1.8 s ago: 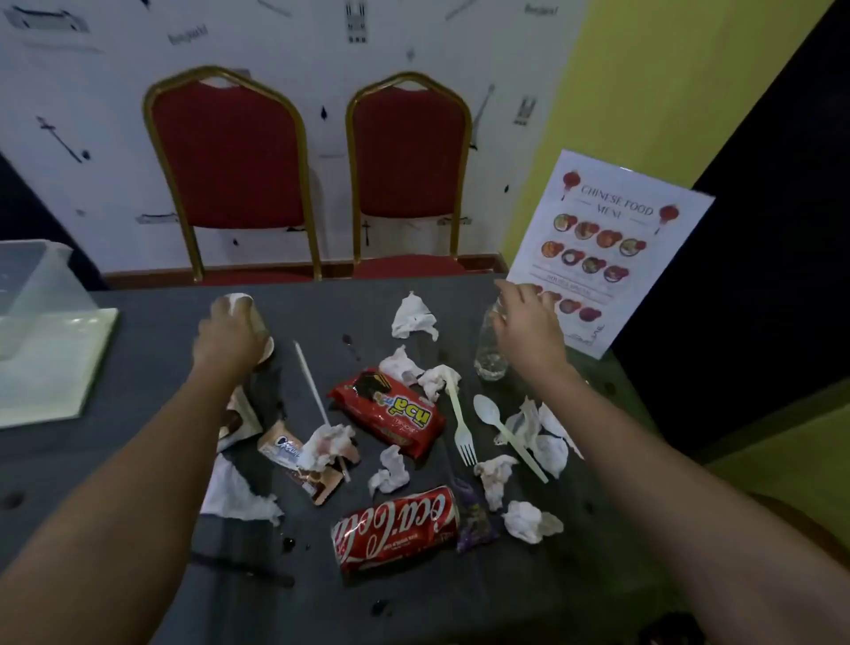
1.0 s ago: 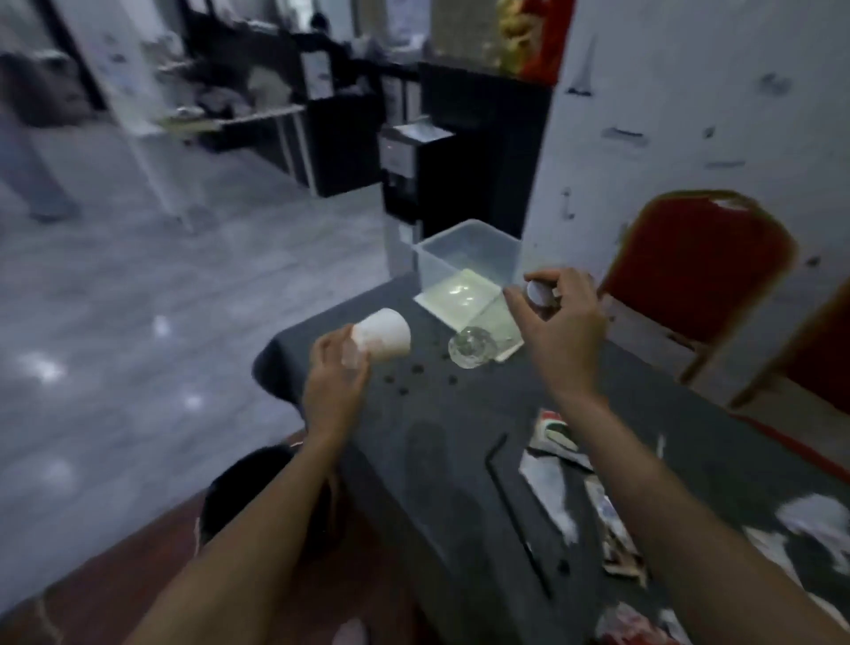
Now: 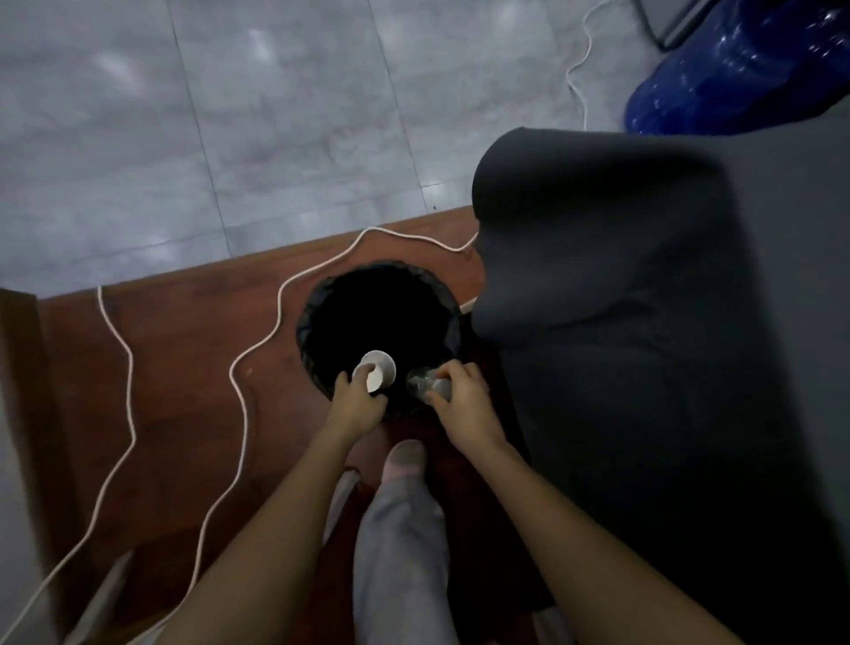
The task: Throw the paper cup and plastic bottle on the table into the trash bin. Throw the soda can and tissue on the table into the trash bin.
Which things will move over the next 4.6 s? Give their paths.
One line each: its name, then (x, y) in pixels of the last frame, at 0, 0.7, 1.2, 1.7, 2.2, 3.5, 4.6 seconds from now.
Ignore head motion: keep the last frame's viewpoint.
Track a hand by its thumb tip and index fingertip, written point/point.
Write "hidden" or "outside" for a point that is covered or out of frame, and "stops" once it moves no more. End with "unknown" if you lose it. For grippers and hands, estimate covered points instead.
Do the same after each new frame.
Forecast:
left hand: (378, 395)/(371, 365) (472, 405)/(468, 307) outside outside outside outside outside
right hand: (431, 389)/(437, 378) (610, 418)/(636, 311) outside outside outside outside outside

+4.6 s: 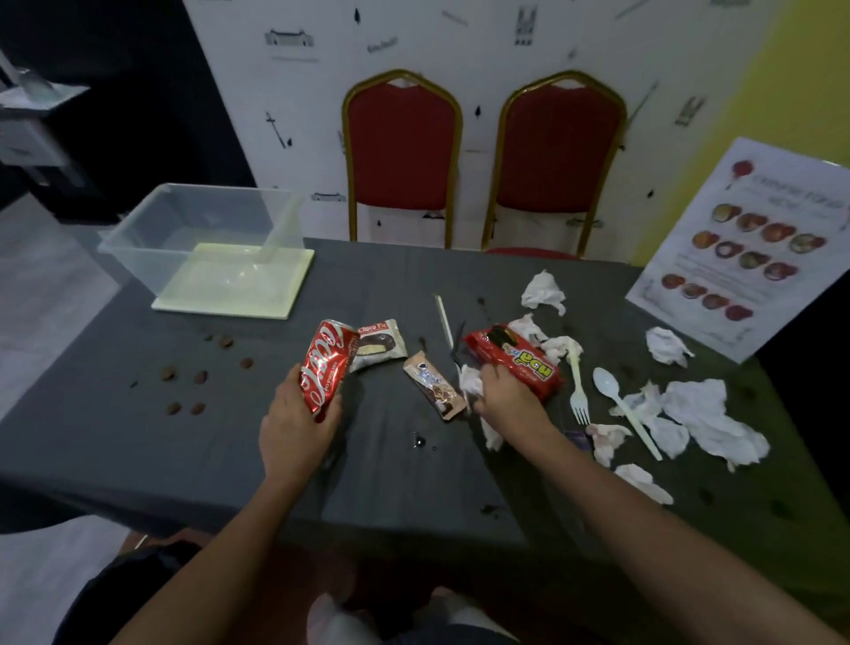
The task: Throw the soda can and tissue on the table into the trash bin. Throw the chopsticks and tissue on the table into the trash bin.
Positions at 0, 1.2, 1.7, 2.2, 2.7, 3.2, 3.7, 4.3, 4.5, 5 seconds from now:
red Coca-Cola can: (325, 366) outside outside (152, 634) stops
bunch of crumpled white tissues: (478, 399) (92, 605) (156, 608) (159, 614) (159, 614) hidden hidden hidden hidden hidden
white wrapped chopsticks: (448, 335) (448, 335) (448, 335) (448, 335) (448, 335) (448, 335) (448, 335) (441, 333) (453, 332) (452, 315)
bunch of white tissues with plastic spoon: (643, 483) (643, 483) (643, 483) (643, 483) (643, 483) (643, 483) (643, 483) (618, 490) (632, 476) (605, 436)
left hand: (338, 397)/(299, 369) outside outside outside (117, 624)/(94, 608) (266, 443)/(252, 404) (446, 403)/(451, 375) (459, 371)/(448, 368) (455, 368)/(444, 359) (468, 350)/(458, 363)
right hand: (475, 394)/(482, 375) (36, 605)/(29, 606) (111, 609)/(120, 602) (122, 552)/(136, 552) (137, 579)/(144, 552) (330, 425)/(325, 399) (628, 442)/(620, 426) (614, 471)/(634, 460) (635, 457)/(633, 443) (593, 441)/(596, 415)

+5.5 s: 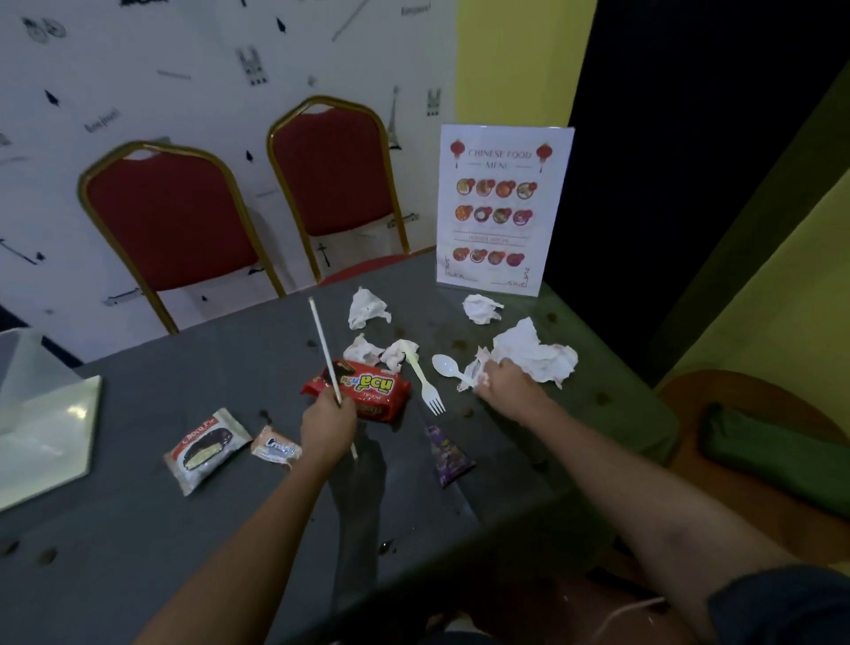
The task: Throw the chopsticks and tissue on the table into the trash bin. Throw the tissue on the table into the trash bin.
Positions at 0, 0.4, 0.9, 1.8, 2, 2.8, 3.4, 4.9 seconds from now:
white wrapped chopsticks: (331, 372) (427, 333) (427, 337) outside outside outside outside hidden
bunch of white tissues with plastic spoon: (481, 375) (511, 355) (519, 352) (63, 440) outside outside outside hidden
left hand: (347, 393)/(349, 401) (431, 369)/(426, 367) (431, 374)/(418, 357) outside outside outside outside (278, 369)/(273, 341)
right hand: (481, 382)/(489, 368) (504, 362)/(511, 361) (528, 358)/(537, 350) (101, 426)/(107, 430) outside outside outside (457, 328)/(461, 320)

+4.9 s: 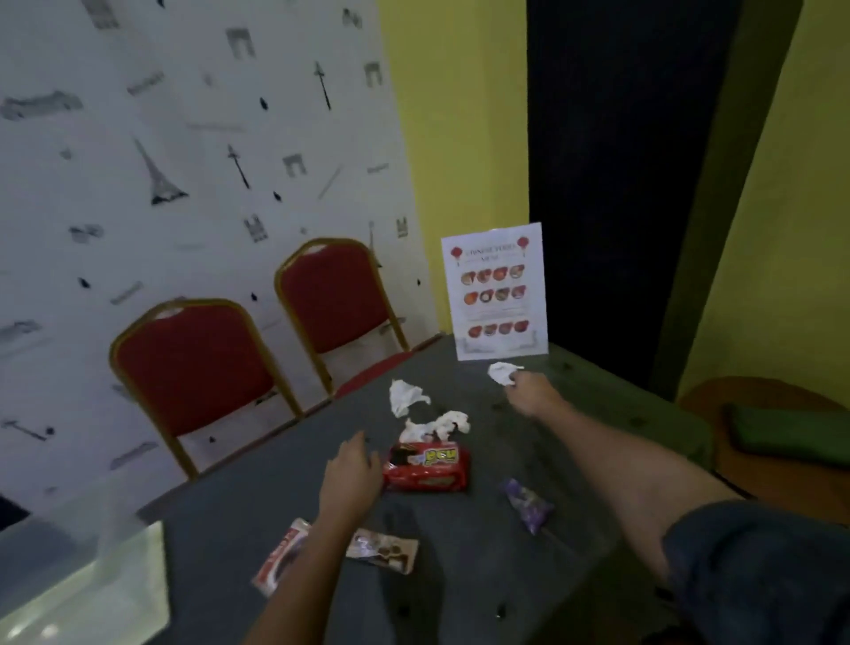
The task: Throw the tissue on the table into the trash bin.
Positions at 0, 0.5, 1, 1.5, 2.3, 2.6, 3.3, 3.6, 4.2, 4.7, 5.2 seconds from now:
wad of crumpled white tissues: (434, 427) (451, 423) (458, 423) (420, 398) (383, 401) (283, 495) outside outside outside hidden hidden
small crumpled white tissue: (503, 374) (498, 377) (501, 387) (490, 393) (463, 396) (387, 422) outside outside outside hidden hidden
left hand: (373, 453)/(358, 432) (435, 420)/(424, 413) (444, 414)/(441, 415) (412, 399)/(405, 399) (373, 405)/(376, 400) (272, 500)/(263, 502) outside outside outside outside outside
right hand: (506, 385)/(505, 380) (501, 378)/(495, 372) (500, 379)/(494, 374) (484, 374)/(475, 377) (460, 380)/(451, 382) (389, 405)/(375, 411) outside outside outside outside outside

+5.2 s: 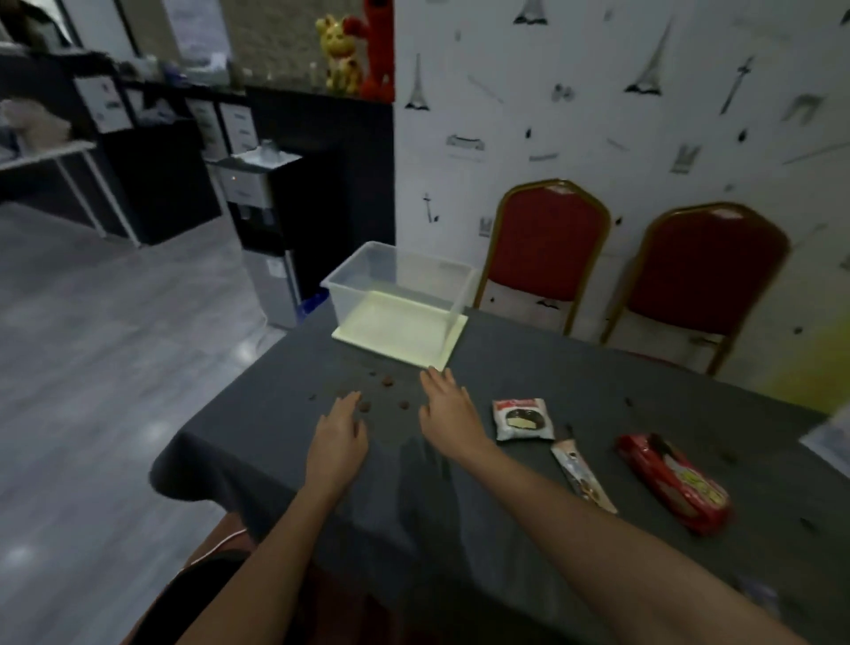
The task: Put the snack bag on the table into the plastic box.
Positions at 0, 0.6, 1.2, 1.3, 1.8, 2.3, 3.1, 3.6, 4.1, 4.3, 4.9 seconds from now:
clear plastic box: (401, 299) (401, 299) (405, 299) (405, 292) (446, 381) (462, 484) (459, 489) (477, 486) (471, 497) (471, 493) (477, 498)
beige snack bar packet: (583, 476) (583, 476) (583, 476) (583, 476) (583, 476) (583, 476) (588, 476) (589, 355) (433, 461) (482, 444) (482, 444)
Choco Pie packet: (522, 419) (522, 419) (522, 419) (522, 419) (522, 419) (522, 419) (522, 419) (522, 419) (522, 419) (522, 419) (500, 355)
left hand: (357, 422)/(356, 394) (372, 304)/(366, 285) (342, 269)/(348, 271) (344, 254)/(349, 259) (387, 299)/(385, 312) (389, 405)/(407, 420) (412, 381)/(411, 377) (419, 377)/(422, 386) (414, 374)/(418, 380) (414, 371)/(419, 371) (415, 374)/(415, 373)
right hand: (426, 402)/(425, 366) (461, 329)/(469, 302) (454, 285)/(458, 291) (466, 273)/(464, 281) (566, 350)/(548, 378) (596, 467)/(583, 506) (587, 483)/(594, 478) (589, 370)/(596, 368) (442, 460)/(454, 461) (482, 367)/(487, 384) (499, 368)/(505, 351)

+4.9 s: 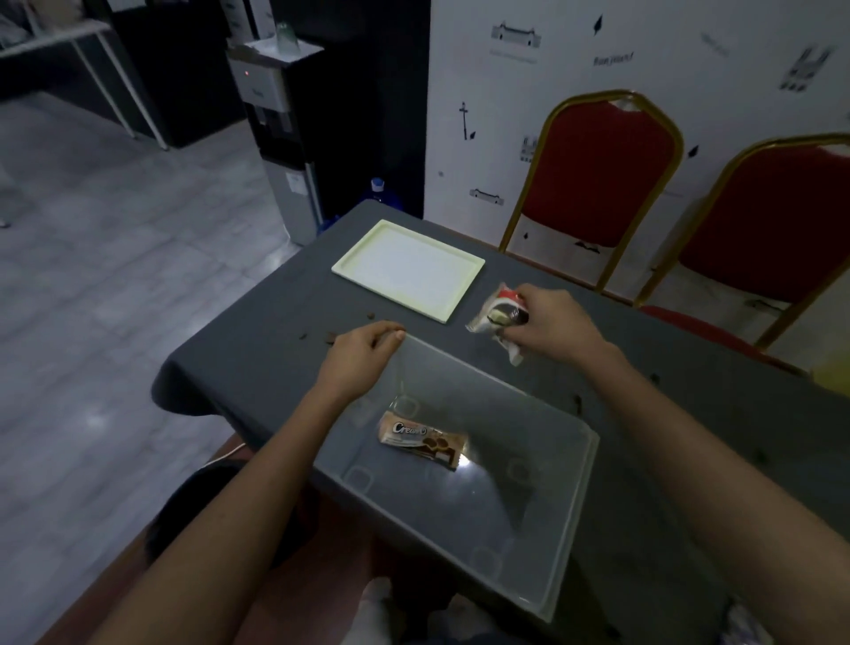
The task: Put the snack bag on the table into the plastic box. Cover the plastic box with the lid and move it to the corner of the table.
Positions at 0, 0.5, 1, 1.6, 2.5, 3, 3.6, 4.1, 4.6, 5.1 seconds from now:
clear plastic box: (458, 465) (457, 464) (446, 457) (448, 459) (438, 450) (451, 446) (457, 438) stops
pale yellow box lid: (409, 270) (409, 270) (409, 270) (409, 270) (409, 270) (409, 270) (409, 270) (409, 270) (405, 265) (393, 247)
Choco Pie packet: (501, 319) (382, 466) (390, 448) (407, 431) stops
red cookie packet: (686, 470) (686, 470) (686, 470) (667, 431) (485, 466) stops
small purple snack packet: outside outside outside outside outside outside (499, 440) (464, 503) stops
left hand: (400, 331)/(402, 329) (399, 330)/(402, 330) (394, 330)/(395, 330) (399, 332)/(399, 330) (400, 334)/(398, 332) (409, 323)/(405, 323) (410, 317)/(406, 318) (393, 300)/(396, 319) (408, 312)/(414, 301) (407, 253)/(414, 250)
right hand: (498, 333)/(509, 313) (383, 469)/(381, 426) (391, 441)/(378, 406) (647, 433)/(693, 391) (491, 423)/(490, 399) (718, 600)/(772, 605) (504, 447)/(501, 421) (491, 344)/(489, 337) (493, 372)/(525, 352) (486, 274)/(519, 271)

